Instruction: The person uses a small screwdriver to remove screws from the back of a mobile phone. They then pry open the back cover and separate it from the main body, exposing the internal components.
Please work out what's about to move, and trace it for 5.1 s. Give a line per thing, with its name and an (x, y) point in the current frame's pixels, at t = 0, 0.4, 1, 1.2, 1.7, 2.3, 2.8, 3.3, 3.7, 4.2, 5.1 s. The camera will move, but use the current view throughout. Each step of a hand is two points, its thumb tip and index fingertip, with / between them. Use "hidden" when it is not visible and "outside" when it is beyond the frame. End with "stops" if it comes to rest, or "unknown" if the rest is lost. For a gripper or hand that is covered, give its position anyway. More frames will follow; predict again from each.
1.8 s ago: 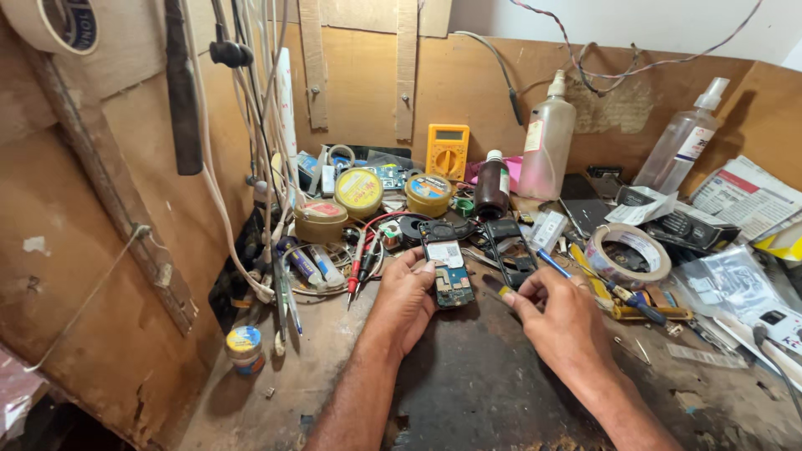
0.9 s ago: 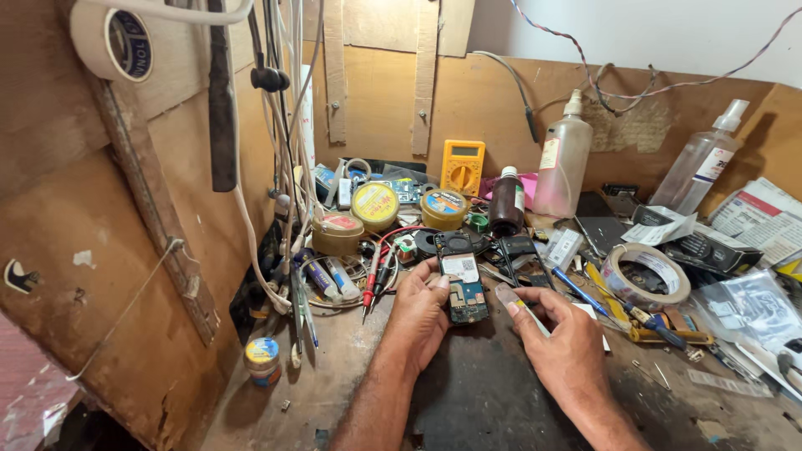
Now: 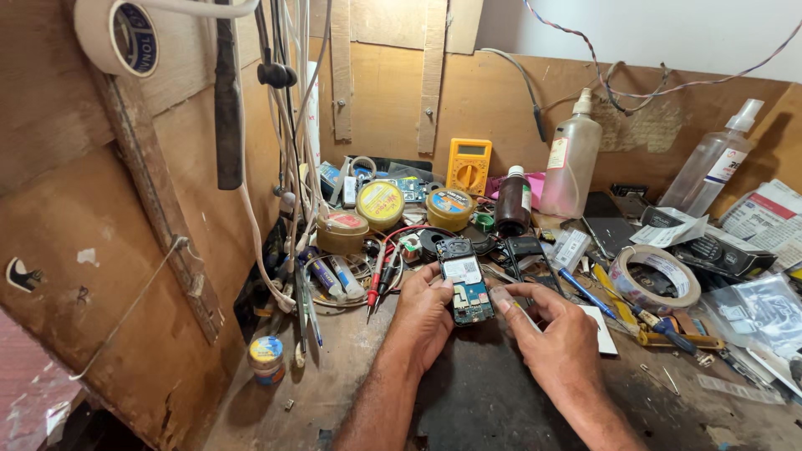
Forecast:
flat metal pry tool with yellow band: (518, 313) (518, 314) (516, 311) (517, 312) (515, 305) (513, 303) (530, 287) (532, 292) (532, 295) (536, 288) (515, 298)
left hand: (455, 286)/(455, 261) (460, 277)/(460, 253) (459, 281)/(459, 249) (459, 280)/(445, 241) (462, 282)/(441, 238) (460, 283)/(441, 244) (464, 279)/(462, 241) (467, 281)/(467, 244) (465, 282)/(468, 254) (464, 281)/(466, 252) (463, 284)/(436, 236)
right hand: (501, 301)/(507, 293) (503, 307)/(507, 297) (499, 300)/(509, 291) (500, 301)/(509, 291) (503, 298)/(508, 292) (499, 297)/(510, 290) (507, 287)/(516, 290) (497, 288)/(500, 300) (502, 289)/(502, 305) (514, 275)/(509, 297) (506, 292)/(514, 284)

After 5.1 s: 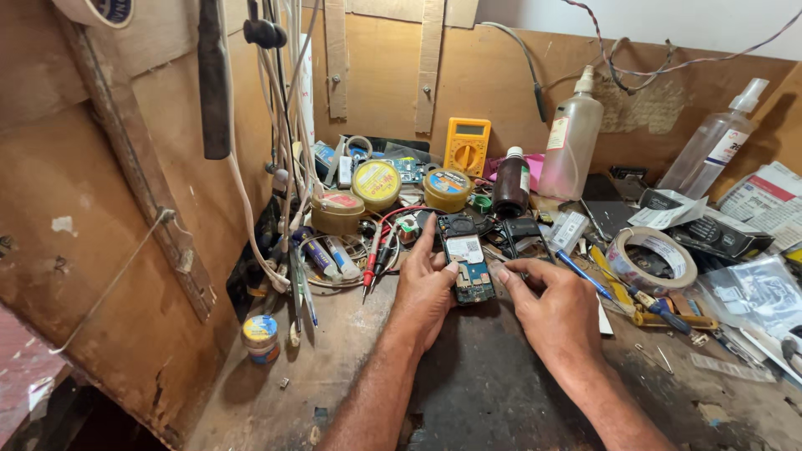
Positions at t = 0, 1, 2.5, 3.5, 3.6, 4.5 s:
flat metal pry tool with yellow band: (511, 279) (497, 272) (492, 256) stops
left hand: (459, 265)/(432, 218) (451, 270)/(435, 219) (488, 287)/(438, 225) (488, 290)/(435, 225) stops
right hand: (502, 273)/(510, 265) (496, 272)/(494, 272) (494, 255)/(497, 258) (492, 251)/(500, 261) (494, 253)/(497, 268) (495, 256)/(502, 244)

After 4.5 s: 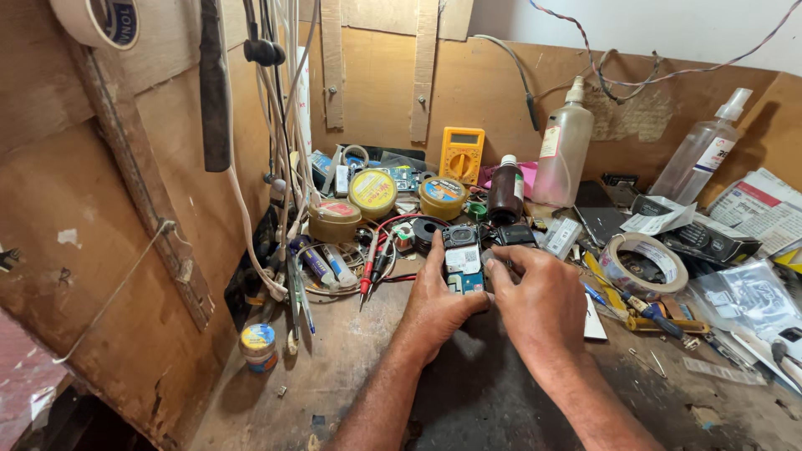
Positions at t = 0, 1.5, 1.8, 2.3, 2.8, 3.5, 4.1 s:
left hand: (488, 299)/(436, 232) (486, 294)/(431, 234) (485, 291)/(431, 236) (484, 292)/(440, 235) (483, 293)/(466, 234) (485, 295)/(439, 234) (488, 299)/(437, 233)
right hand: (490, 263)/(497, 251) (491, 277)/(497, 266) (489, 278)/(491, 271) (491, 277)/(488, 269) (494, 269)/(493, 261) (491, 261)/(496, 248) (492, 266)/(492, 260)

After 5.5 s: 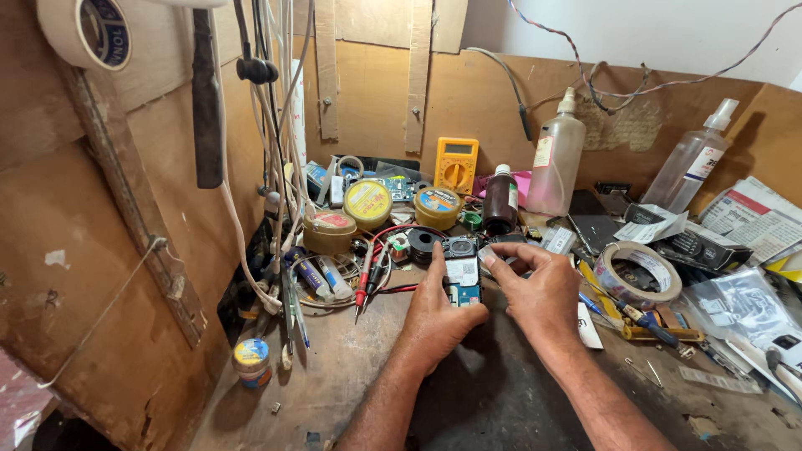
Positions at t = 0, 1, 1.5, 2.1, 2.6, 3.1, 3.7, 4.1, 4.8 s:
phone main body with circuit board and screen: (462, 278) (464, 280) (464, 280) (466, 280) (461, 276) (456, 272) (442, 269) (440, 272) (448, 277)
black phone front cover with keypad: (462, 278) (464, 280) (464, 280) (466, 280) (465, 276) (461, 272) (445, 269) (441, 272) (450, 277)
flat metal pry tool with yellow band: (490, 258) (490, 262) (486, 259) (488, 259) (514, 298) (497, 306) (458, 267) (503, 261) (536, 295)
left hand: (482, 310)/(435, 243) (483, 311)/(437, 243) (483, 312)/(441, 248) (486, 314)/(449, 249) (484, 306)/(453, 245) (478, 297)/(468, 248) (422, 243)/(461, 253) (416, 251)/(455, 248) (423, 257)/(458, 254)
right hand: (487, 257)/(492, 248) (489, 262)/(498, 250) (490, 262)/(488, 255) (491, 262)/(488, 255) (502, 266)/(499, 269) (476, 271)/(476, 282) (455, 261)/(451, 280) (488, 259)/(498, 258) (493, 277)/(514, 261)

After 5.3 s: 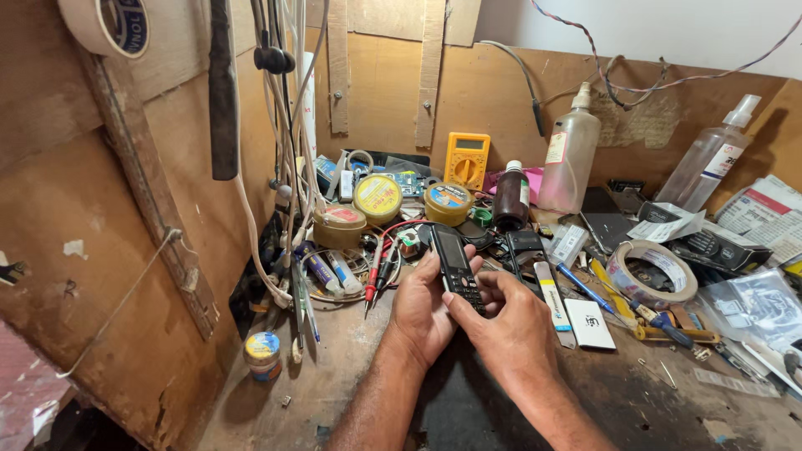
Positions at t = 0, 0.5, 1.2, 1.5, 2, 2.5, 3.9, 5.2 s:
phone main body with circuit board and screen: (456, 272) (455, 273) (456, 275) (454, 278) (453, 279) (454, 279) (462, 275) (484, 296)
black phone front cover with keypad: (457, 272) (508, 238) (530, 250) (524, 256) (524, 262) (537, 259) stops
left hand: (431, 251)/(454, 243) (429, 251)/(453, 239) (436, 252)/(455, 237) (432, 257)/(451, 240) (431, 256)/(449, 239) (453, 266)/(459, 246) (404, 241)/(463, 239) (467, 282)/(458, 232)
right hand: (449, 299)/(477, 284) (506, 276)/(528, 268) (560, 266)/(537, 264) (561, 272)/(529, 273) (561, 278)/(532, 271) (553, 282)/(548, 265) (448, 307)/(485, 285) (490, 327)/(511, 289)

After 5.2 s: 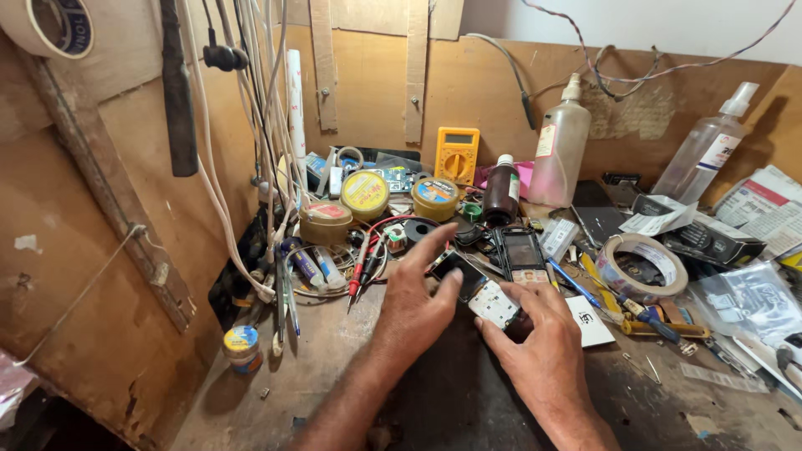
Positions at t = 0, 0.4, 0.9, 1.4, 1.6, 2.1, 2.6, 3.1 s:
phone main body with circuit board and screen: (476, 291) (470, 296) (448, 300) stops
left hand: (459, 277)/(450, 227) (453, 322)/(465, 240) (444, 328)/(433, 239) (443, 323)/(418, 243) stops
right hand: (482, 322)/(503, 284) (478, 326)/(493, 280) (486, 322)/(501, 272) (504, 304)/(504, 291) (502, 280)/(495, 275) (490, 286)/(484, 288) (487, 291)/(477, 289) (487, 286)/(477, 290)

